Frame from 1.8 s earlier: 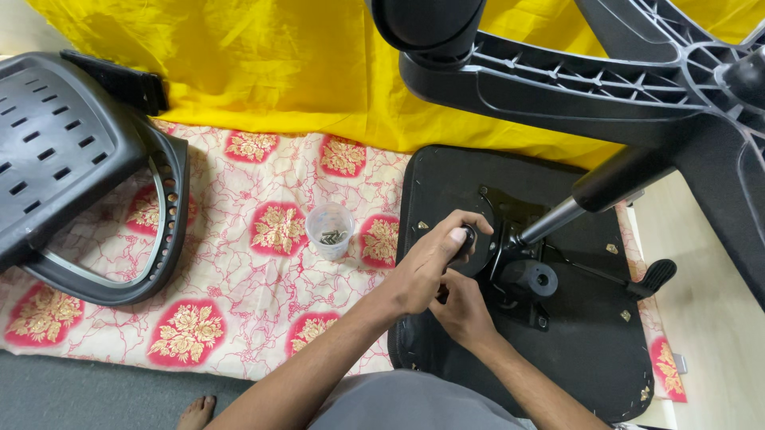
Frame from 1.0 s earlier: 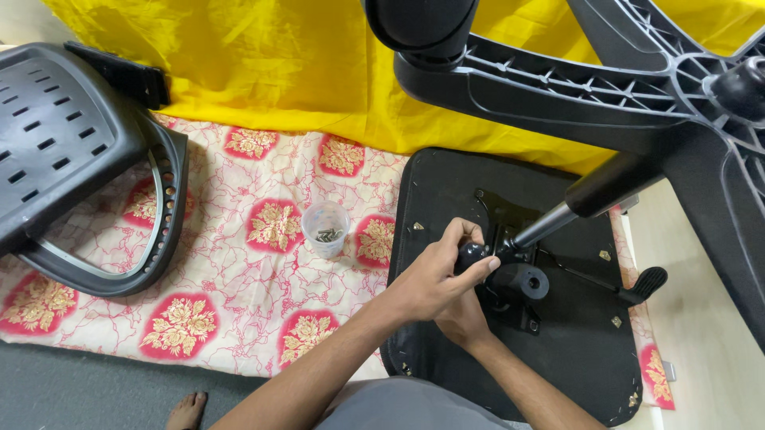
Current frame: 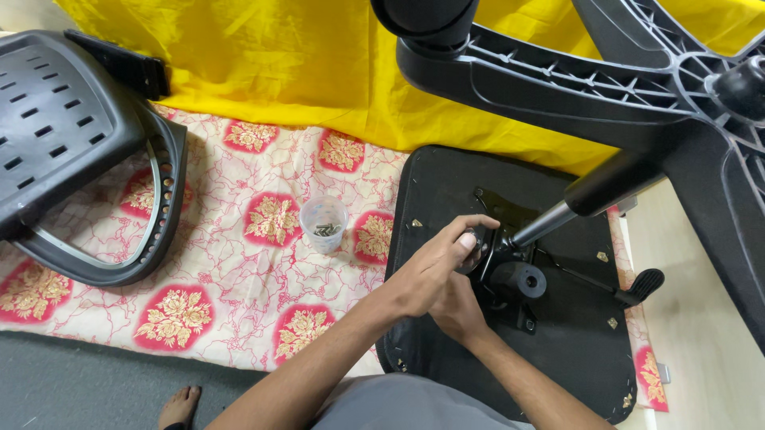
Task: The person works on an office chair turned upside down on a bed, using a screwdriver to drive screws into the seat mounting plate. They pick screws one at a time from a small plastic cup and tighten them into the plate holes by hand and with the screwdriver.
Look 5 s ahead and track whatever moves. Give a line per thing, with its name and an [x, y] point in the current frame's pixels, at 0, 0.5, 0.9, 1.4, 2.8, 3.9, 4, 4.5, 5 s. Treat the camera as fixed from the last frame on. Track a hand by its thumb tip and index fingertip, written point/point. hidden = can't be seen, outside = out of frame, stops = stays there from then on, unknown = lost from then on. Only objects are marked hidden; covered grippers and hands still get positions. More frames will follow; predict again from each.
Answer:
black-handled screwdriver: [467, 253] [461, 245] [446, 258] [437, 278] [423, 261] [430, 265] [432, 265] [447, 258] [401, 263]
left hand: [466, 239]/[486, 230] [474, 254]/[474, 234] [457, 274]/[457, 263] [405, 300]/[419, 287] [418, 290]/[420, 287] [410, 294]/[419, 290] [414, 293]/[420, 289] [417, 295]/[419, 287] [417, 288]/[419, 266]
right hand: [424, 290]/[423, 285] [488, 194]/[462, 205] [443, 241]/[466, 238] [455, 287]/[437, 265] [406, 215]/[422, 252] [423, 253]/[435, 246] [431, 263]/[434, 252] [457, 275]/[428, 268] [363, 253]/[370, 249]

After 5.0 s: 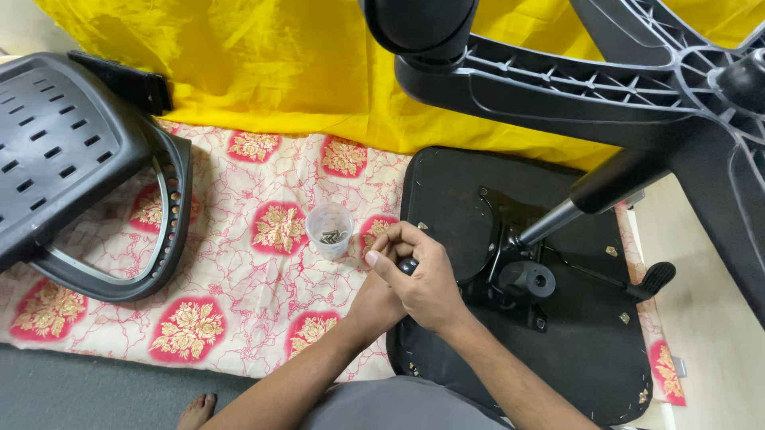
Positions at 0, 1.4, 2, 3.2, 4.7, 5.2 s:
black-handled screwdriver: [409, 266] [471, 256] [471, 257] [460, 255] stops
left hand: [425, 289]/[427, 268] [442, 221]/[446, 205] [476, 234]/[479, 247] [462, 232]/[488, 235] [476, 242]/[485, 237] [476, 245]/[484, 240]
right hand: [370, 258]/[377, 253] [475, 202]/[459, 233] [427, 292]/[430, 283] [419, 305]/[426, 285] [416, 303]/[424, 280] [418, 305]/[426, 277]

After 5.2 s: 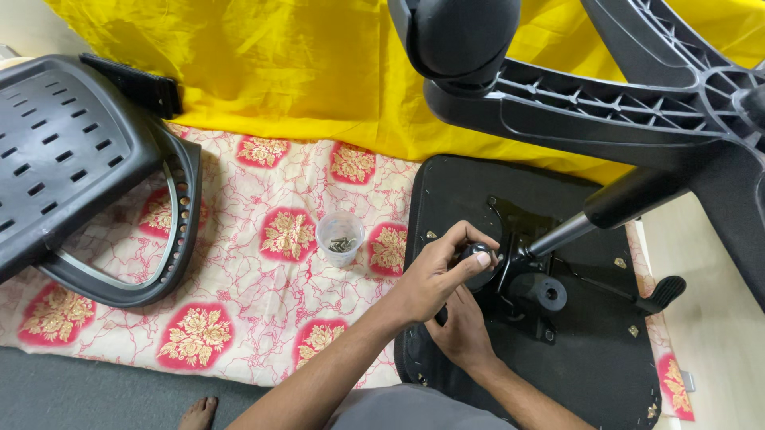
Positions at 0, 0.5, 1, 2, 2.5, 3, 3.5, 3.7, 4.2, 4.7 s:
black-handled screwdriver: [467, 263] [462, 257] [468, 262] [475, 273] [471, 252] [464, 272] [437, 287] [417, 269] [445, 270] [465, 255]
left hand: [485, 256]/[493, 250] [484, 252]/[476, 244] [476, 238]/[502, 249] [496, 254]/[512, 262] [495, 256]/[485, 238] [481, 284]/[475, 272] [421, 310]/[427, 297] [425, 302]/[427, 281] [426, 305]/[431, 295] [428, 307]/[437, 292]
right hand: [423, 312]/[432, 284] [425, 310]/[433, 293] [422, 316]/[433, 296] [428, 306]/[436, 292] [490, 244]/[467, 239] [463, 256]/[491, 262] [452, 291]/[433, 282] [393, 283]/[403, 273] [428, 231]/[441, 257] [480, 190]/[478, 214]

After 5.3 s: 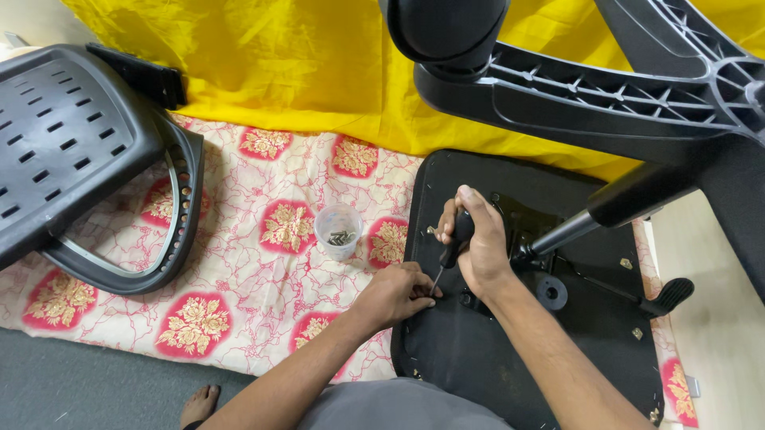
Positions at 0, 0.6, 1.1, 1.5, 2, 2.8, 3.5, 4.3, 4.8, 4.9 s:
black-handled screwdriver: [453, 247] [452, 254] [468, 258] [465, 262] [481, 269] [470, 265] [484, 276] [449, 258] [472, 269] [462, 275]
left hand: [431, 306]/[435, 294] [422, 296]/[434, 283] [472, 220]/[490, 209] [470, 239]/[494, 242] [493, 249]/[512, 253] [483, 232]/[502, 252] [516, 286]/[506, 265] [463, 237]/[477, 238] [470, 292]/[472, 273] [441, 301]/[447, 297]
right hand: [465, 192]/[458, 211] [451, 213]/[447, 247] [462, 216]/[446, 211] [452, 242]/[441, 241] [423, 294]/[429, 280] [425, 300]/[433, 284] [430, 298]/[438, 281] [432, 294]/[439, 281] [469, 253]/[486, 260] [466, 255]/[482, 262]

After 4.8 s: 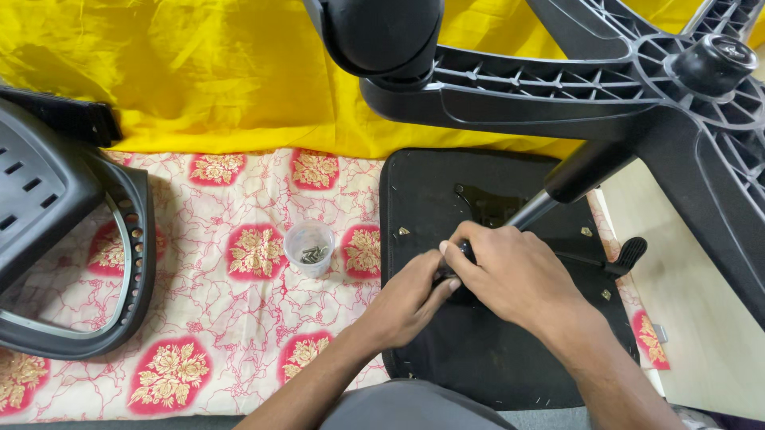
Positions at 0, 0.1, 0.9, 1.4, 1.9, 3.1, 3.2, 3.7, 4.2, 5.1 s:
black-handled screwdriver: [449, 263] [441, 271] [441, 274] [450, 264] [423, 253] [417, 274] [419, 283] [442, 267] [436, 258] [424, 256]
left hand: [452, 285]/[450, 266] [426, 299]/[430, 293] [412, 305]/[413, 295] [416, 305]/[415, 294] [418, 307]/[412, 298] [409, 307]/[408, 295] [407, 309]/[399, 293] [407, 313]/[406, 306] [410, 311]/[407, 300] [410, 310]/[401, 301]
right hand: [445, 248]/[461, 252] [442, 251]/[458, 254] [431, 271]/[440, 249] [449, 241]/[469, 227] [422, 273]/[400, 239] [408, 291]/[386, 273] [407, 296]/[383, 283] [442, 224]/[449, 246] [427, 231]/[448, 226] [407, 268]/[410, 245]

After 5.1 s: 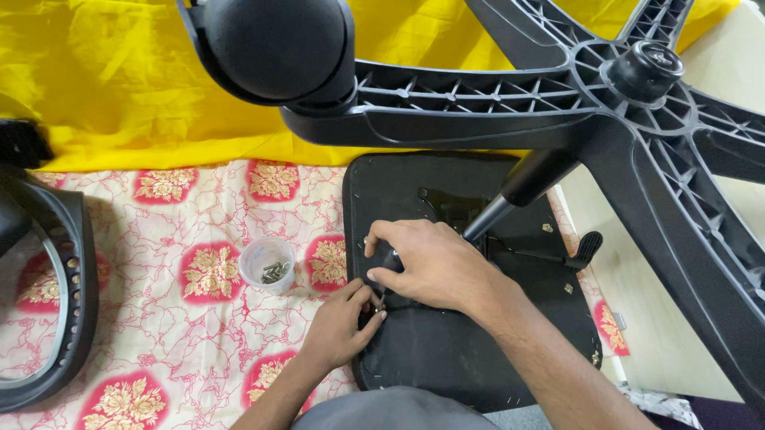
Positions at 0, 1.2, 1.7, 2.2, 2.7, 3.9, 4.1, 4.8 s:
black-handled screwdriver: [391, 265] [401, 276] [399, 268] [424, 267] [409, 271] [400, 267] [400, 260] [410, 263]
left hand: [383, 317]/[373, 309] [375, 319]/[385, 304] [402, 288]/[397, 294] [418, 291]/[408, 287] [351, 239]/[350, 238] [427, 254]/[416, 249] [425, 247]/[416, 249] [430, 260]/[424, 243]
right hand: [374, 279]/[376, 254] [386, 214]/[399, 248] [380, 224]/[400, 255] [432, 216]/[428, 262] [405, 232]/[405, 283] [379, 320]/[386, 305] [381, 315]/[387, 306] [382, 310]/[394, 304]

